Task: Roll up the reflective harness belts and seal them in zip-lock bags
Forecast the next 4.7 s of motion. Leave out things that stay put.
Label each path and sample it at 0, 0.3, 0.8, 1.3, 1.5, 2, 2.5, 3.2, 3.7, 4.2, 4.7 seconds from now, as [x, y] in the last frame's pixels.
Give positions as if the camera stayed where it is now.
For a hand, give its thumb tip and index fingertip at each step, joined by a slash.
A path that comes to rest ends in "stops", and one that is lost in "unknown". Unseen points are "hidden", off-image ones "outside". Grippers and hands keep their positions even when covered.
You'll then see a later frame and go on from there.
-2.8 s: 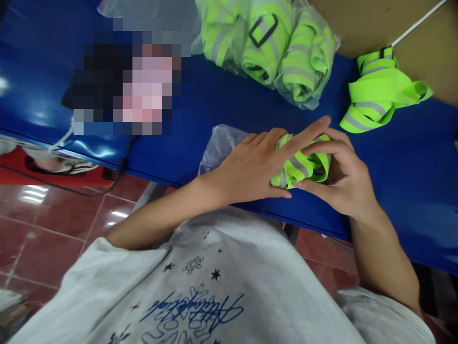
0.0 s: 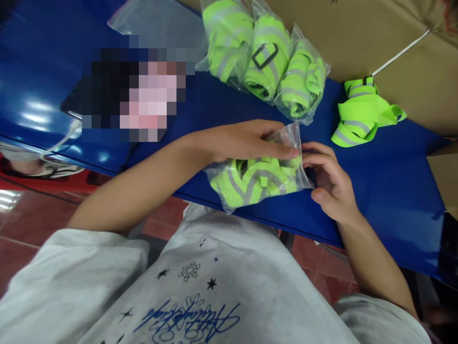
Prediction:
rolled neon reflective harness belt: [256, 179] [257, 184] [252, 186] [260, 180] [261, 175] [264, 169] [264, 179] [265, 189] [265, 190] [265, 191] [267, 195]
clear zip-lock bag: [260, 174] [260, 179] [256, 182] [264, 175] [265, 169] [268, 164] [268, 173] [268, 183] [268, 186] [268, 187] [270, 191]
left hand: [298, 152]/[286, 156] [299, 162]/[291, 162] [299, 172]/[289, 172] [296, 148]/[296, 147] [295, 136]/[291, 146] [296, 106]/[304, 128] [296, 117]/[304, 137] [305, 137]/[310, 149] [306, 144]/[297, 159] [298, 141]/[289, 157] [304, 151]/[297, 161]
right hand: [305, 196]/[295, 167] [304, 171]/[295, 177] [289, 187]/[280, 186] [303, 179]/[305, 185] [311, 166]/[314, 164] [313, 163]/[318, 176] [306, 164]/[312, 175] [301, 165]/[306, 175] [301, 166]/[304, 173] [300, 166]/[303, 172] [301, 165]/[301, 168]

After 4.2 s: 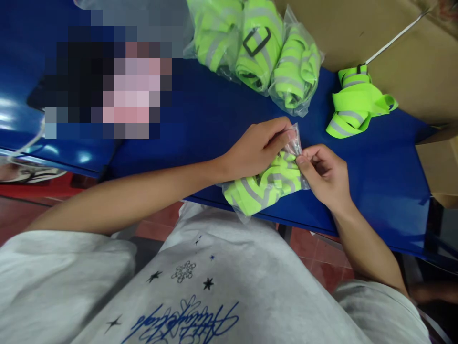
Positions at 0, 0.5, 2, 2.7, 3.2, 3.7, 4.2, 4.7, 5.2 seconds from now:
rolled neon reflective harness belt: [263, 185] [264, 189] [311, 133] [295, 144] [267, 144] [268, 148] [289, 149] [351, 72] [345, 85]
clear zip-lock bag: [266, 181] [267, 185] [314, 128] [296, 140] [267, 140] [268, 144] [291, 143] [356, 65] [348, 77]
neon reflective harness belt with black buckles: [357, 102] [357, 102] [357, 102] [357, 102] [357, 102] [357, 102] [357, 102] [357, 102] [367, 122]
left hand: [295, 132]/[286, 149] [300, 142]/[294, 153] [273, 189]/[282, 162] [273, 186]/[281, 175] [276, 191]/[278, 162] [267, 182]/[278, 161] [273, 195]/[281, 186] [270, 188]/[285, 170] [271, 190]/[280, 175]
right hand: [297, 158]/[299, 164] [297, 157]/[298, 160] [311, 149]/[312, 131] [316, 152]/[342, 118] [305, 164]/[295, 147] [306, 155]/[306, 138] [296, 175]/[303, 139] [364, 83]/[354, 95] [354, 124]/[379, 103]

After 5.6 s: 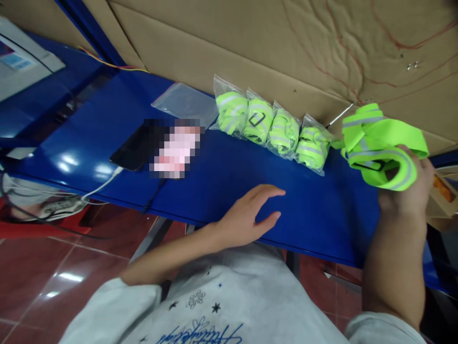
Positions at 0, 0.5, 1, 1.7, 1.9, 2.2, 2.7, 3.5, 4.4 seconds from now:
neon reflective harness belt with black buckles: [379, 148] [310, 175] [285, 184] [272, 175] [266, 179] [276, 190] [291, 181] [274, 204] [313, 187]
left hand: [280, 212]/[287, 192] [291, 196]/[293, 146] [280, 182]/[290, 163] [274, 133]/[283, 149] [280, 138]/[285, 161] [285, 150]/[286, 173] [286, 184]/[278, 144] [272, 193]/[297, 181] [270, 178]/[283, 154]
right hand: [389, 150]/[387, 148] [308, 167]/[298, 167] [308, 173]/[304, 157] [318, 167]/[327, 154] [303, 188]/[325, 155] [284, 193]/[287, 189] [321, 175]/[322, 173] [274, 220]/[270, 207] [354, 166]/[336, 181]

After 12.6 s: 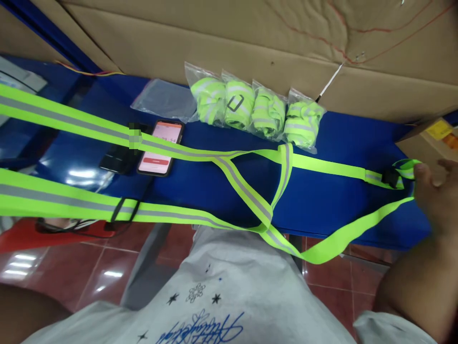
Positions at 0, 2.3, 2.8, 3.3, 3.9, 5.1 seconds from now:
neon reflective harness belt with black buckles: hidden hidden hidden [280, 176] [272, 183] [264, 188]

